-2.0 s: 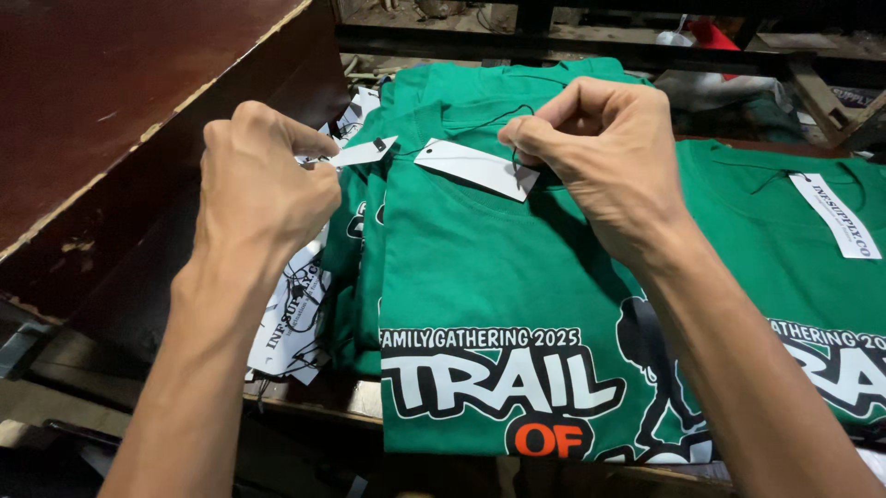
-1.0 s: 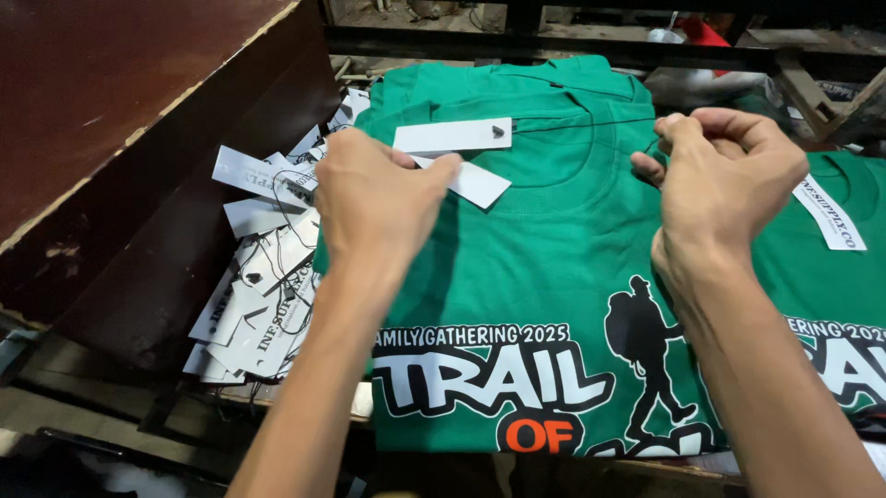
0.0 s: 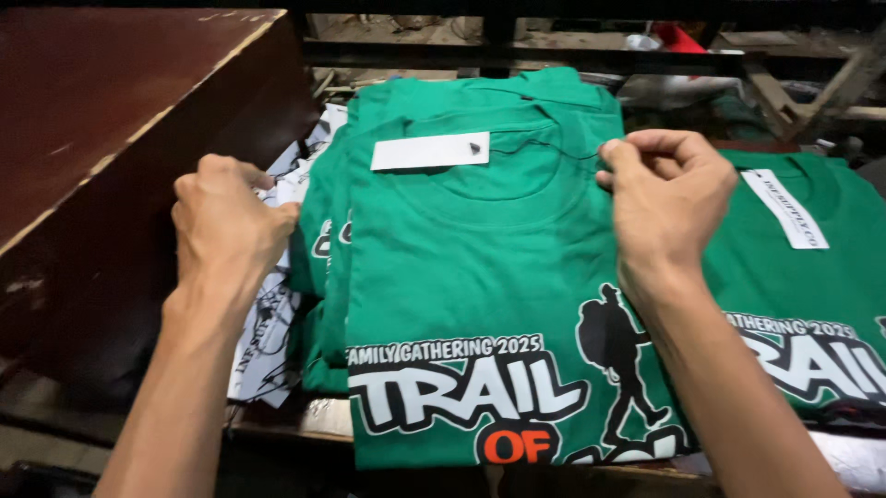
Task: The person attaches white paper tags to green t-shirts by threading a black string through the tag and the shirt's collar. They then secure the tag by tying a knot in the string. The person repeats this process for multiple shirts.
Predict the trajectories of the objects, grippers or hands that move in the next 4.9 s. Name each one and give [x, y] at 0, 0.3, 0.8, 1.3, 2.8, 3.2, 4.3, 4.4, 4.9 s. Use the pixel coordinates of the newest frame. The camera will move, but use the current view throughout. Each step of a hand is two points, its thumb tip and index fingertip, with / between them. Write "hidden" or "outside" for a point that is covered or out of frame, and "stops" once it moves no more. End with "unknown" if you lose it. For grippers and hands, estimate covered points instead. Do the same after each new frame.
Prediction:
white paper tag with black string: [431, 151] [431, 149] [433, 149] [398, 153] [435, 157] [452, 166] [459, 254] [462, 254] [455, 250]
white paper tag: [284, 194] [293, 194] [293, 231] stops
left hand: [290, 207]/[269, 186] [293, 203]/[277, 187] [297, 186]/[273, 175] [497, 192]/[548, 145] [485, 200]/[487, 215] [449, 204]/[475, 148] [470, 173]/[479, 222] [483, 164]/[482, 209] [488, 162]/[492, 177]
right hand: [608, 140]/[623, 142] [602, 151]/[614, 150] [606, 153]/[614, 153] [522, 165]/[546, 138] [488, 186]/[510, 167] [540, 150]/[550, 152] [459, 166]/[465, 178] [463, 161]/[474, 177] [472, 154]/[470, 160]

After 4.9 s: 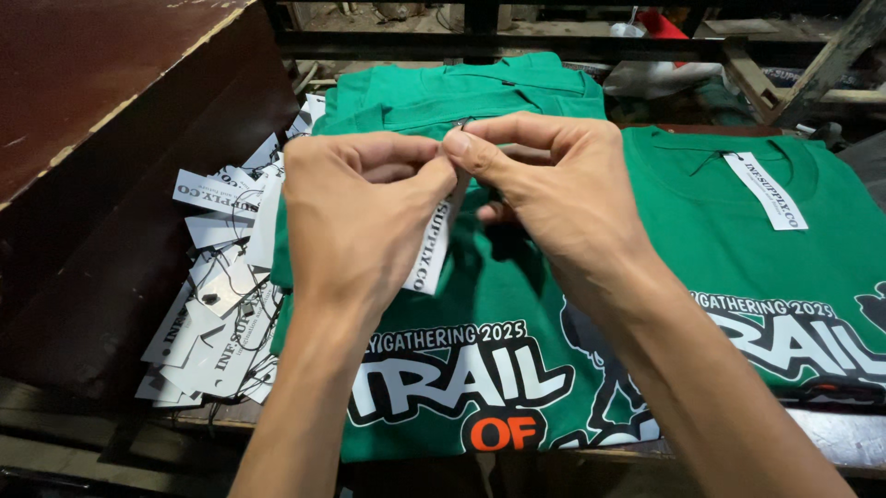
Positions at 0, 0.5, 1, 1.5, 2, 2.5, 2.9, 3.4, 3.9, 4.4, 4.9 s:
white paper tag with black string: [433, 238] [422, 235] [395, 246] [327, 254] [284, 272] [284, 230] [301, 280] [300, 272] stops
left hand: [463, 145]/[469, 162] [454, 155]/[464, 166] [421, 172]/[425, 170] [356, 185]/[352, 183] [305, 206]/[304, 203] [305, 209]/[301, 208] [342, 202]/[321, 176] [483, 140]/[504, 141] [468, 138]/[473, 144] [431, 140]/[432, 138] [440, 124]/[441, 121]
right hand: [447, 138]/[446, 145] [452, 137]/[450, 146] [495, 112]/[493, 128] [515, 108]/[513, 119] [526, 112]/[523, 124] [523, 135]/[516, 152] [523, 145]/[521, 156] [489, 124]/[487, 142] [478, 120]/[473, 142] [480, 124]/[475, 112] [466, 117]/[461, 119]

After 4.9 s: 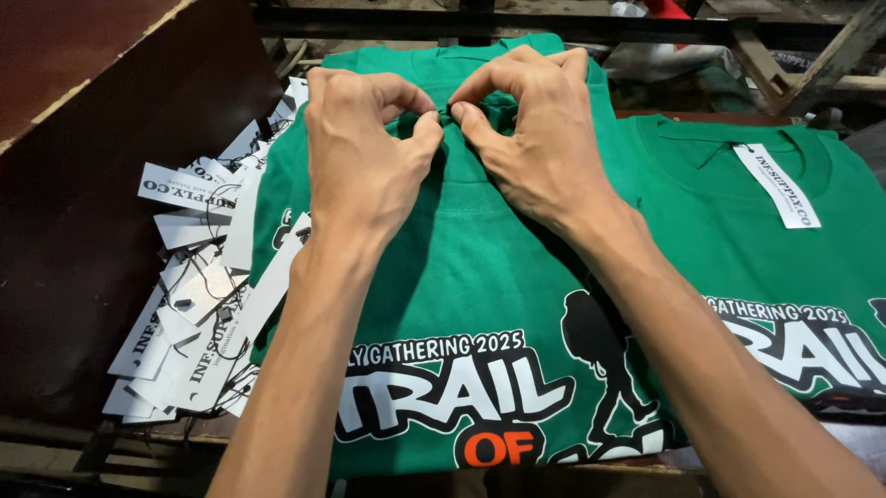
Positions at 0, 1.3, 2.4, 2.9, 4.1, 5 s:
left hand: [431, 116]/[432, 112] [440, 116]/[441, 117] [442, 119]/[445, 117] [441, 116]/[447, 105] [439, 123]/[437, 130] [446, 120]/[441, 119]

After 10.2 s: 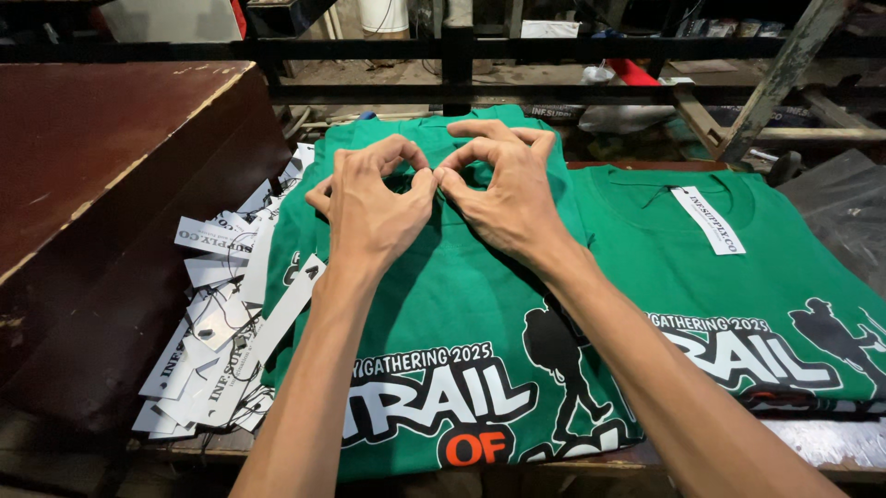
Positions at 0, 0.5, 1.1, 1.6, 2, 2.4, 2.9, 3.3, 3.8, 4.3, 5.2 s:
white paper tag with black string: [288, 307] [285, 308] [272, 327] [337, 260] [359, 241] [396, 215] [400, 208] stops
left hand: [426, 182]/[425, 179] [424, 183]/[420, 180] [441, 198]/[424, 174] [348, 178]/[362, 156] [295, 195]/[299, 194] [294, 210]/[262, 195] [313, 250]/[257, 229] [346, 249]/[313, 242] [343, 259]/[329, 227] [352, 248]/[337, 204] [356, 232]/[344, 227]
right hand: [441, 178]/[443, 178] [459, 168]/[463, 168] [475, 162]/[478, 168] [530, 164]/[532, 163] [569, 164]/[571, 165] [608, 172]/[607, 176] [611, 187]/[607, 200] [561, 209]/[576, 210] [559, 205]/[570, 176] [554, 205]/[559, 178] [561, 196]/[565, 173]

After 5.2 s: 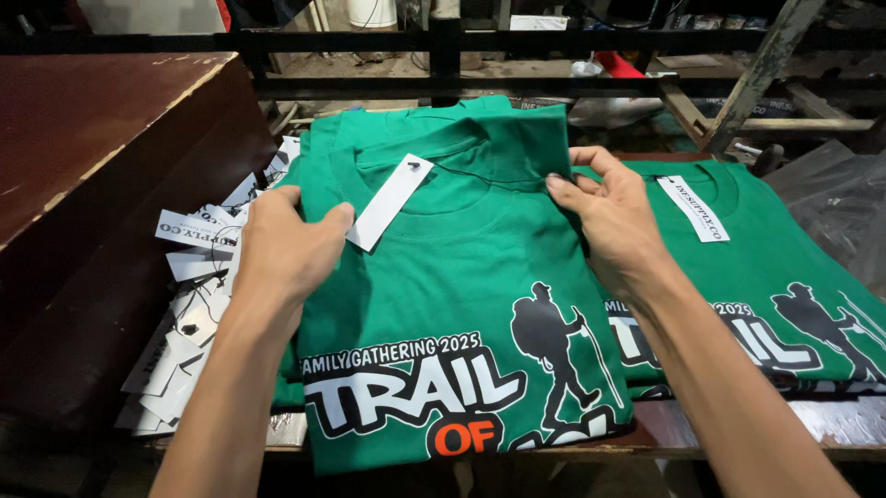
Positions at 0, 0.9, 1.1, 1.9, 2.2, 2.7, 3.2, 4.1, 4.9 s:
white paper tag with black string: [389, 202] [415, 197] [411, 203] [439, 194] [511, 175] [622, 179] [644, 194] stops
folded green printed t-shirt: [451, 288] [461, 286] [463, 288] [497, 268] [570, 254] [675, 254] [706, 267] [705, 267] [711, 271]
left hand: [341, 223]/[329, 219] [382, 196]/[369, 177] [352, 195]/[334, 212] [377, 181]/[370, 182] [458, 159]/[434, 143] [573, 159]/[554, 154] [600, 185]/[581, 194] [594, 195]/[571, 186] [598, 207]/[588, 180]
right hand: [546, 184]/[551, 162] [568, 178]/[569, 147] [564, 172]/[560, 141] [611, 169]/[594, 151] [674, 158]/[657, 139] [774, 164]/[755, 145] [788, 179]/[772, 162] [788, 180]/[771, 176] [803, 196]/[796, 196]

